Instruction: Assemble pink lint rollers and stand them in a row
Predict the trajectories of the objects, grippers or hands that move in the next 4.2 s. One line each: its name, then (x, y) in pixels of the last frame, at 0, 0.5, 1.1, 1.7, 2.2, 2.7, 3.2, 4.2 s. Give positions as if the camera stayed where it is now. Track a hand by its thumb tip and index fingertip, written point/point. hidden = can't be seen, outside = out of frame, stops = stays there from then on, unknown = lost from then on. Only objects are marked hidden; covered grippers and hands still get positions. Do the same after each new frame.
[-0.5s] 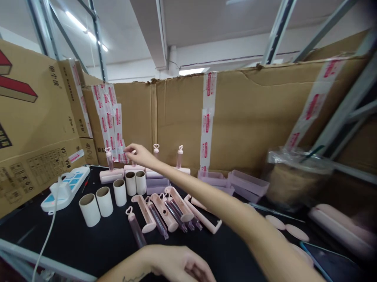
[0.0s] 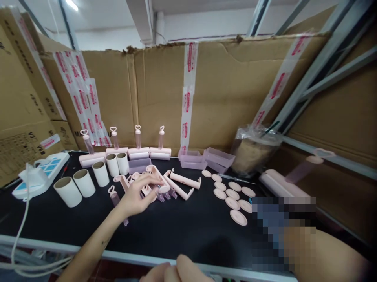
translucent purple handle with heart loop: (116, 201) (116, 201) (116, 201) (123, 212) (153, 184) (155, 186) (156, 188) (154, 192)
pink U-shaped roller frame: (185, 181) (185, 181) (185, 180) (167, 172) (175, 169) (171, 173) (172, 176) (169, 180)
left hand: (157, 190)/(164, 187) (130, 161)/(129, 154) (139, 181)/(146, 181) (120, 213)/(131, 210) (162, 184)/(164, 175) (164, 187)/(165, 179) (164, 185)/(160, 183) (165, 185)/(163, 186)

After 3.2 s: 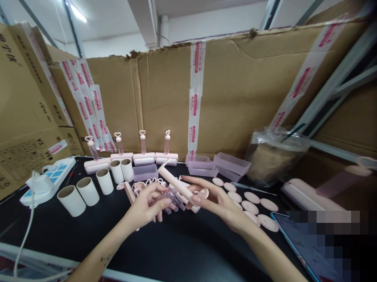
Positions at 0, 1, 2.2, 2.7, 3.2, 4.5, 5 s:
translucent purple handle with heart loop: (161, 201) (159, 205) (155, 219) (170, 218) (170, 215) (195, 246) (195, 246)
pink U-shaped roller frame: (179, 186) (176, 190) (176, 198) (187, 204) (183, 200) (185, 212) (187, 213)
left hand: (171, 199)/(166, 195) (172, 198)/(170, 198) (175, 203)/(179, 210) (183, 219)/(180, 209) (182, 218)/(183, 210) (172, 212)/(171, 212) (174, 214)/(172, 215)
right hand: (192, 196)/(182, 179) (184, 204)/(174, 190) (184, 215)/(171, 196) (191, 209)/(180, 194) (185, 211)/(178, 204) (198, 192)/(196, 195) (137, 170)/(135, 162)

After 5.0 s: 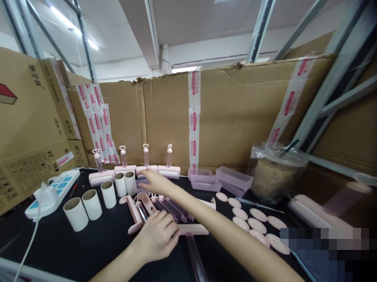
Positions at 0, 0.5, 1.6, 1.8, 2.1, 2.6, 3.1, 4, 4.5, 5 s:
white adhesive paper roll: (131, 183) (144, 182) (176, 208) (177, 209) (176, 209) (178, 224) (183, 225) (173, 206) (171, 200) (172, 202)
round pink end cap: (240, 223) (240, 223) (223, 198) (200, 196) (190, 198) (184, 198) (169, 201) (156, 199) stops
round pink end cap: (221, 197) (221, 197) (221, 197) (221, 197) (221, 197) (221, 197) (214, 195) (202, 191) (188, 202) (187, 206)
left hand: (176, 229)/(175, 232) (163, 208)/(160, 193) (170, 217)/(172, 200) (172, 220)/(172, 201) (173, 221)/(173, 201) (178, 230)/(172, 196) (167, 203)/(172, 201) (157, 195)/(159, 195) stops
right hand: (140, 183)/(138, 175) (150, 181)/(152, 179) (217, 201)/(215, 195) (202, 199)/(205, 197) (194, 207)/(198, 207) (188, 214)/(189, 206) (218, 195)/(212, 192) (208, 190)/(201, 187) (193, 212)/(192, 205) (192, 217)/(186, 205)

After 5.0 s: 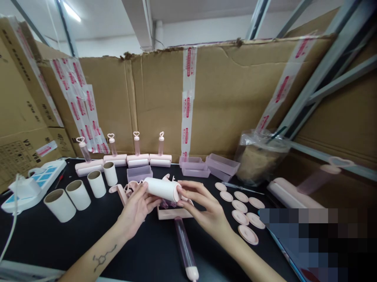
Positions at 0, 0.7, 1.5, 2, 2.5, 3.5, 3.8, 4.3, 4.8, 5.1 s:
translucent purple handle with heart loop: (186, 246) (186, 246) (190, 251) (159, 241) (166, 248) (162, 243) (163, 243) (163, 245) (167, 248) (166, 246)
pink U-shaped roller frame: (176, 213) (176, 213) (196, 218) (174, 210) (171, 215) (166, 209) (166, 210) (167, 214) stops
white adhesive paper roll: (162, 190) (165, 190) (198, 166) (180, 185) (168, 195) (162, 191) (163, 191) (163, 194) stops
round pink end cap: (145, 186) (145, 184) (177, 159) (157, 183) (147, 196) hidden hidden hidden hidden hidden
round pink end cap: (178, 192) (187, 196) (222, 173) (204, 186) (189, 193) hidden hidden hidden hidden hidden
left hand: (148, 182)/(151, 182) (150, 183)/(150, 176) (171, 214)/(172, 208) (163, 198)/(154, 178) (162, 197)/(156, 186) (157, 191)/(152, 185) (159, 193)/(153, 186) (162, 197)/(156, 187) (163, 201)/(156, 193) (161, 197)/(156, 192)
right hand: (182, 202)/(177, 192) (181, 203)/(180, 185) (221, 170)/(211, 163) (201, 184)/(195, 175) (187, 191)/(181, 182) (180, 196)/(180, 184) (180, 200)/(178, 184) (180, 203)/(176, 187) (181, 206)/(173, 192) (181, 200)/(179, 185)

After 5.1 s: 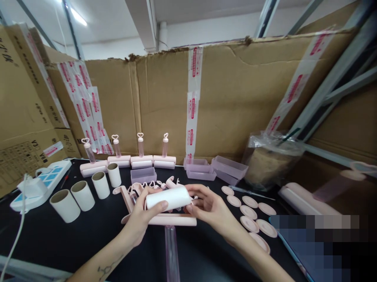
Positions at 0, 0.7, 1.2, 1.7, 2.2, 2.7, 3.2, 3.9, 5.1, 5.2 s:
translucent purple handle with heart loop: (171, 255) (171, 254) (177, 258) (186, 265) (185, 267) (180, 274) (179, 275) (183, 268) (171, 249) (171, 249)
pink U-shaped roller frame: (172, 221) (170, 222) (174, 228) (175, 240) (172, 251) (172, 260) (172, 261) (167, 250) (178, 212) (178, 210)
white adhesive paper roll: (168, 199) (165, 201) (168, 205) (166, 219) (161, 229) (161, 237) (162, 241) (159, 234) (180, 199) (180, 198)
left hand: (165, 201)/(160, 195) (164, 202)/(161, 192) (170, 209)/(166, 199) (168, 218)/(170, 204) (178, 228)/(175, 212) (177, 247)/(178, 228) (176, 258)/(175, 237) (177, 255)/(175, 228) (179, 223)/(178, 214) (180, 223)/(177, 214)
right hand: (187, 205)/(184, 188) (185, 210)/(179, 189) (192, 213)/(177, 193) (190, 216)/(174, 199) (184, 221)/(171, 207) (191, 231)/(173, 228) (189, 236)/(177, 228) (179, 214)/(166, 208) (185, 171)/(183, 167) (186, 170)/(187, 167)

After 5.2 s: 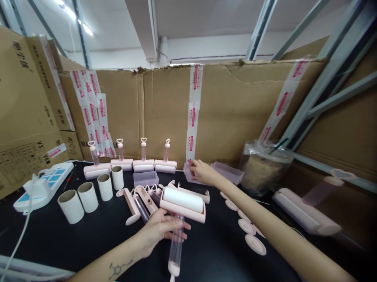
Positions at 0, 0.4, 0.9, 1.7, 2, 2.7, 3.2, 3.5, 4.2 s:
translucent purple handle with heart loop: (176, 248) (177, 253) (177, 244) (176, 239) (174, 237) (180, 226) (186, 154) (170, 159) (166, 158)
pink U-shaped roller frame: (182, 211) (185, 216) (182, 209) (179, 207) (176, 206) (168, 192) (175, 164) (169, 171) (165, 169)
white adhesive paper roll: (183, 200) (187, 203) (185, 197) (183, 194) (180, 194) (173, 183) (173, 169) (169, 177) (164, 176)
translucent purple roller cover: (194, 172) (202, 174) (190, 177) (183, 190) (180, 191) (172, 180) (171, 171) (169, 178) (164, 177)
left hand: (184, 223)/(181, 215) (187, 226)/(183, 218) (183, 219)/(181, 211) (183, 217)/(185, 211) (180, 215)/(183, 210) (167, 197)/(169, 188) (168, 194)/(170, 186) (170, 200)/(173, 198) (164, 195)/(172, 205)
right hand: (187, 175)/(188, 172) (214, 159)/(208, 150) (203, 179)/(202, 164) (195, 194)/(192, 181) (192, 201)/(187, 184) (177, 217)/(166, 207) (182, 155)/(177, 154) (168, 160)/(165, 158) (166, 156)/(166, 153)

